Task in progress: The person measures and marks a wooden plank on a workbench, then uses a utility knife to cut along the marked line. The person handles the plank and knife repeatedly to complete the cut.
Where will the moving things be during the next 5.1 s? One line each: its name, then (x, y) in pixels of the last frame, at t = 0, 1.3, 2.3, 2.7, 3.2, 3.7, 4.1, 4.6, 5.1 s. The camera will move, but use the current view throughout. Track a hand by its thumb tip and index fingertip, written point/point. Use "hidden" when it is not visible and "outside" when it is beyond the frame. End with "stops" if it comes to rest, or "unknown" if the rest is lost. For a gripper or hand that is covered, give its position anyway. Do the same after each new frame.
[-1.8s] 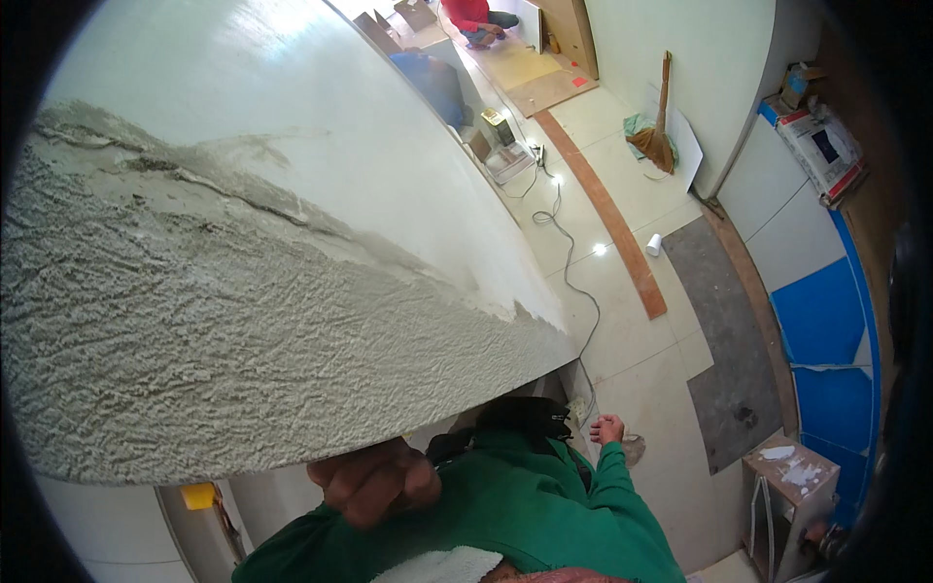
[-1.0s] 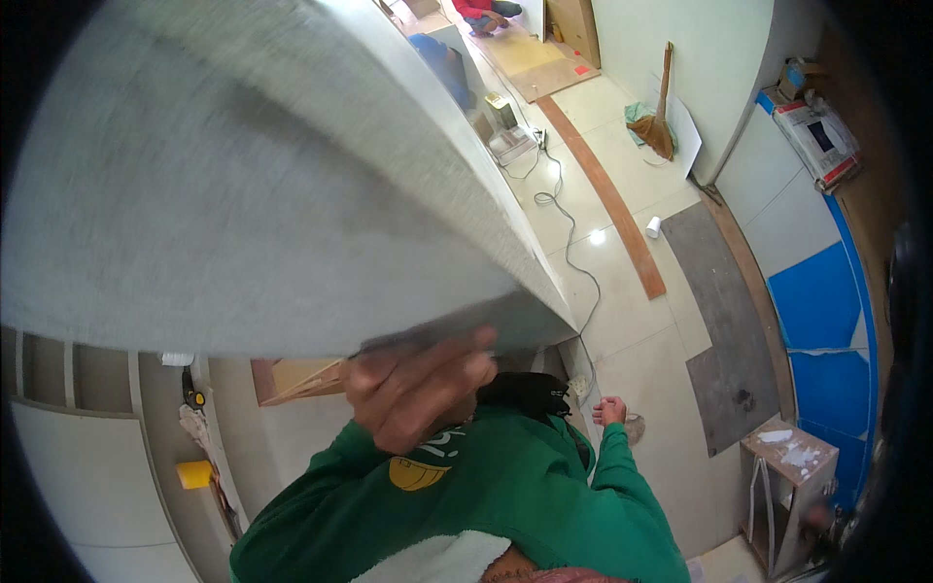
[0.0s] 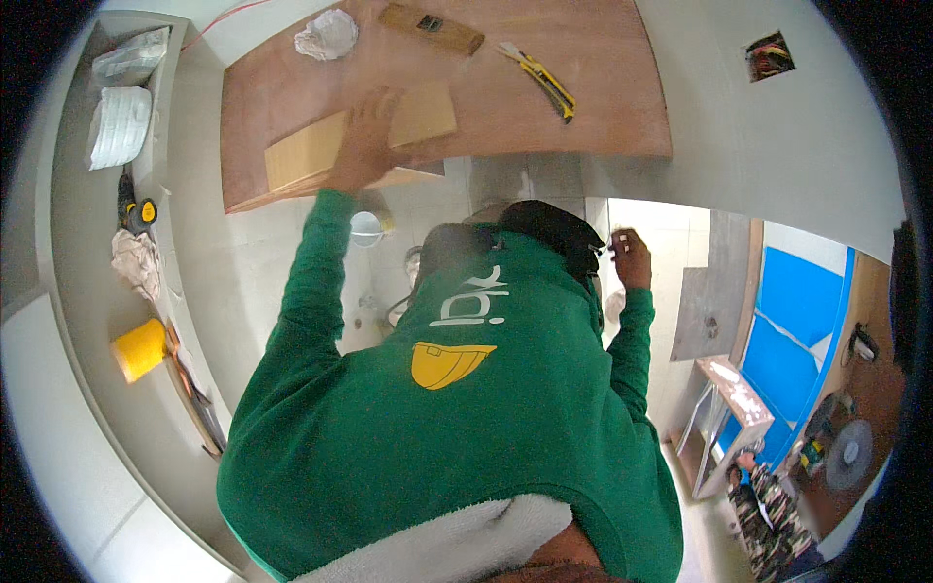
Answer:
light wooden plank: (359, 136) (454, 109) (421, 151) (426, 143) (410, 154) (383, 124) (373, 118) (374, 134) (386, 137)
left hand: (418, 150)/(413, 94) (410, 169)/(441, 83) (394, 182)/(433, 128) (384, 144)/(417, 131) (392, 150)/(417, 151) (412, 173)/(449, 110) (419, 171)/(465, 134) (279, 136)/(278, 136) (302, 167)/(303, 171)
right hand: (612, 236)/(614, 235) (524, 124)/(543, 99) (490, 134)/(538, 105) (503, 127)/(546, 103) (509, 130)/(545, 114) (524, 149)/(528, 130) (509, 176)/(521, 154) (514, 155)/(518, 141) (490, 125)/(513, 120)

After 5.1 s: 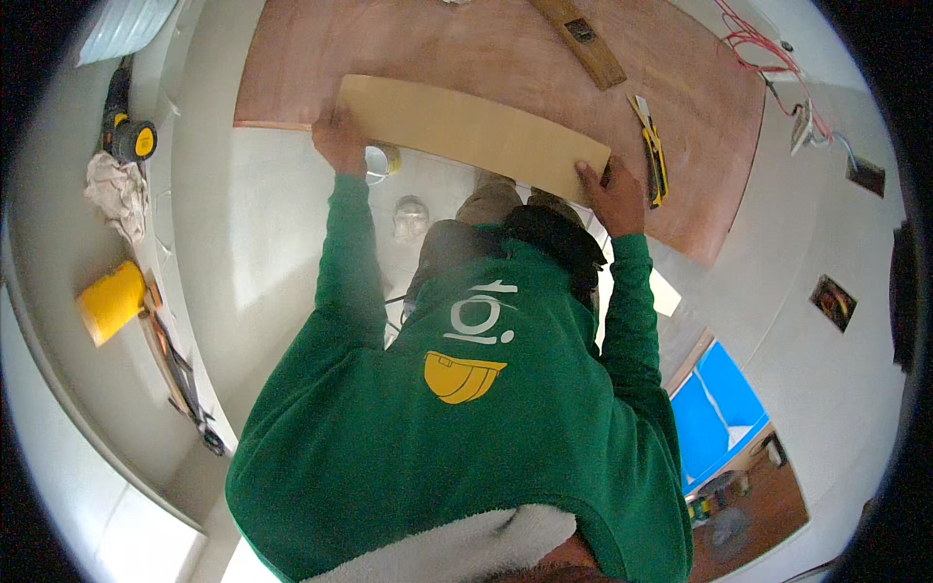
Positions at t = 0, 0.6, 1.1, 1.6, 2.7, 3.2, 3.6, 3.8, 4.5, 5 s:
light wooden plank: (475, 131) (480, 150) (455, 145) (443, 146) (439, 151) (443, 148) (446, 154) (447, 147) (449, 134) (462, 141)
yellow and black utility knife: (652, 149) (666, 165) (441, 77) (385, 89) (407, 96) (444, 103) (476, 112) (472, 111) (503, 125) (558, 144)
left hand: (346, 104)/(344, 107) (359, 102)/(332, 102) (366, 104)/(342, 106) (368, 98)/(343, 107) (366, 99)/(346, 105) (363, 104)/(341, 109) (365, 108)/(339, 114) (368, 100)/(339, 109) (450, 119)/(414, 119) (447, 119)/(409, 120)
right hand: (579, 166)/(598, 165) (654, 179)/(666, 165) (455, 91)/(448, 69) (396, 94)/(402, 87) (430, 104)/(423, 90) (472, 114)/(454, 93) (498, 125)/(482, 103) (498, 126)/(486, 105) (531, 143)/(516, 122) (580, 164)/(565, 136)

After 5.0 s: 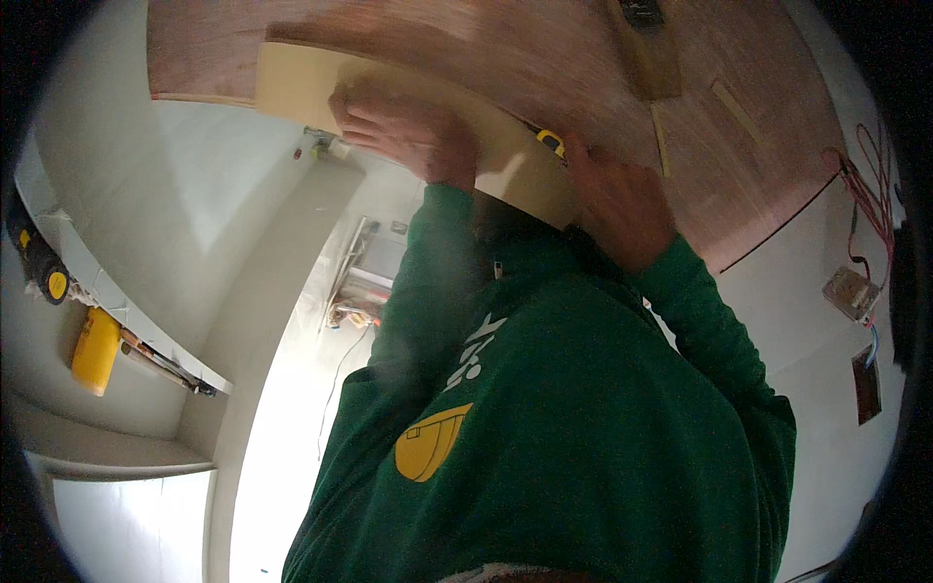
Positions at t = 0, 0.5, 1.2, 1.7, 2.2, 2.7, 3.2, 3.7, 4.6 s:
light wooden plank: (423, 120) (440, 127) (443, 132) (407, 123) (393, 129) (392, 127) (394, 128) (400, 125) (411, 119)
yellow and black utility knife: (554, 144) (600, 175) (640, 183) (360, 32) (308, 43) (319, 46) (305, 37) (314, 44) (471, 94)
left hand: (403, 88)/(351, 89) (401, 98)/(365, 95) (399, 86)/(350, 92) (374, 76)/(281, 48) (390, 85)/(280, 47) (391, 82)/(282, 48) (403, 86)/(282, 48) unknown
right hand: (575, 177)/(567, 133) (629, 208)/(620, 172) (650, 209)/(648, 176) (389, 68)/(384, 33) (335, 55)/(333, 39) (343, 63)/(341, 47) (333, 60)/(330, 37) (341, 64)/(335, 45) (494, 115)/(484, 81)

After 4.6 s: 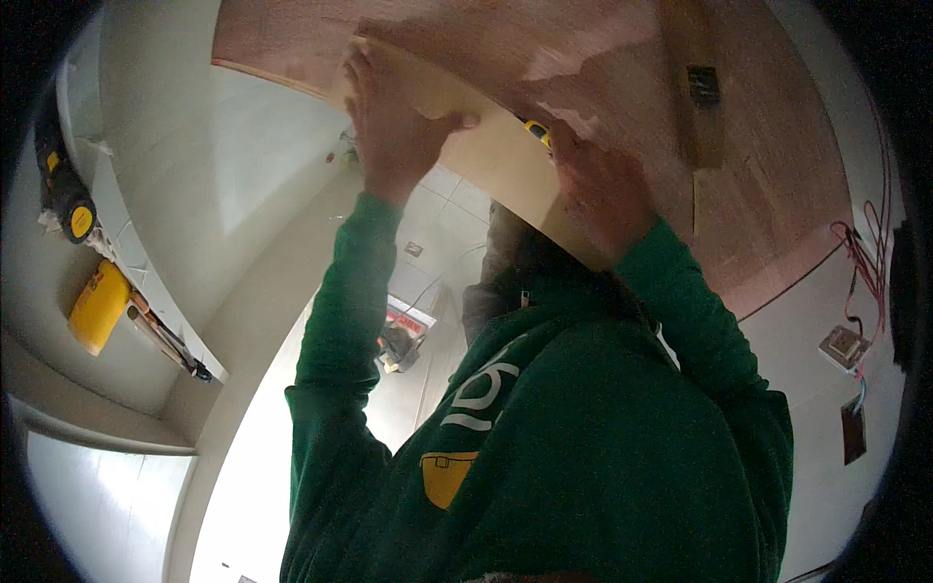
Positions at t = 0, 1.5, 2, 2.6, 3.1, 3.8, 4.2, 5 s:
light wooden plank: (478, 146) (502, 155) (458, 149) (460, 152) (462, 151) (468, 145) (474, 140) (493, 152)
yellow and black utility knife: (539, 134) (654, 234) (395, 45) (390, 48) (408, 55) (469, 86) (522, 122) (619, 208)
left hand: (475, 120)/(369, 49) (471, 119)/(363, 49) (458, 99)/(365, 49) (458, 99)/(371, 47) (463, 102)/(368, 48) (473, 118)/(367, 51) (472, 119)/(367, 49) (461, 114)/(358, 45)
right hand: (557, 158)/(553, 124) (663, 261)/(670, 237) (414, 62)/(415, 42) (406, 66)/(415, 61) (419, 76)/(416, 57) (487, 109)/(495, 93) (544, 149)/(535, 109) (620, 244)/(635, 208)

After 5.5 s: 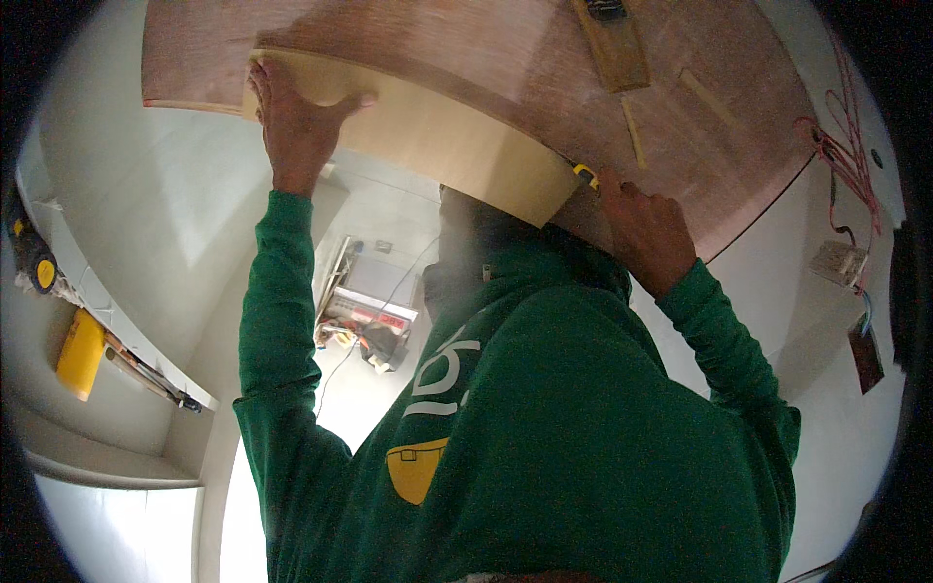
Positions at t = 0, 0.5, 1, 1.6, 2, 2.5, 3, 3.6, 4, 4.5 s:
light wooden plank: (420, 128) (387, 124) (381, 134) (385, 135) (386, 132) (384, 132) (391, 134) (404, 128) (401, 118) (416, 122)
yellow and black utility knife: (589, 178) (360, 33) (294, 48) (352, 62) (294, 41) (294, 48) (310, 55) (440, 95) (502, 121) (573, 165)
right hand: (609, 207)/(605, 178) (398, 69)/(392, 33) (319, 61)/(322, 49) (375, 79)/(372, 62) (314, 59)/(323, 46) (314, 55)/(318, 50) (312, 69)/(318, 55) (466, 115)/(461, 87) (523, 139)/(521, 115) (579, 205)/(595, 170)

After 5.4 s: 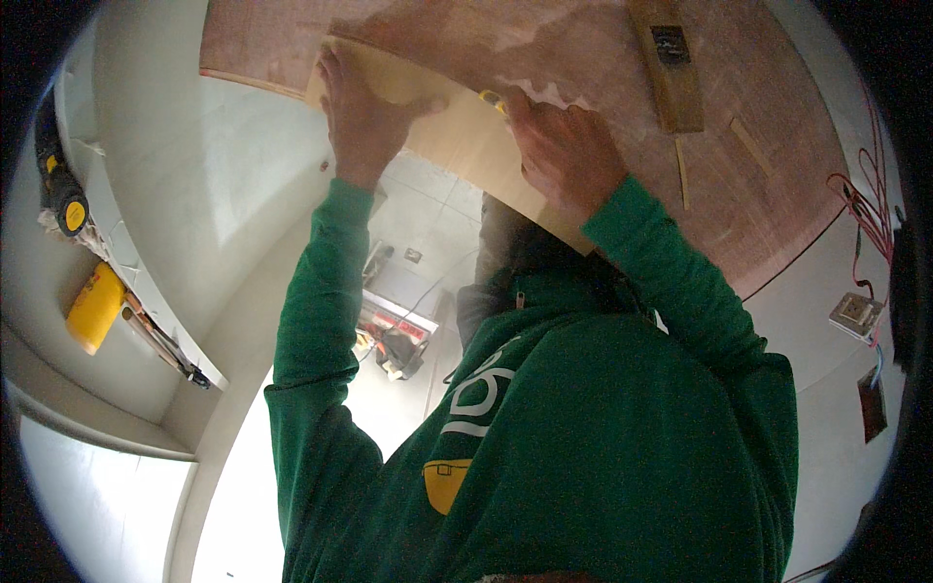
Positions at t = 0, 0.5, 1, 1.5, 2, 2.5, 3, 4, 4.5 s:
light wooden plank: (458, 131) (460, 134) (477, 138) (481, 135) (464, 134) (446, 139) (448, 158) (611, 347) (617, 400)
yellow and black utility knife: (496, 102) (551, 137) (640, 214) (734, 182) (745, 202) stops
left hand: (438, 103)/(333, 47) (434, 100)/(331, 44) (433, 101)/(329, 46) (432, 92)/(335, 40) (476, 163)/(469, 148) (434, 172)/(433, 156) (422, 186)/(425, 160) (570, 309)/(590, 284) (578, 365)/(605, 343)
right hand: (519, 133)/(515, 101) (567, 158)/(563, 126) (659, 246)/(654, 207) (737, 209)/(743, 186) (584, 195)/(587, 170) (555, 112)/(557, 96) (680, 184)/(691, 181) (608, 426)/(640, 433) (597, 452)/(627, 483)

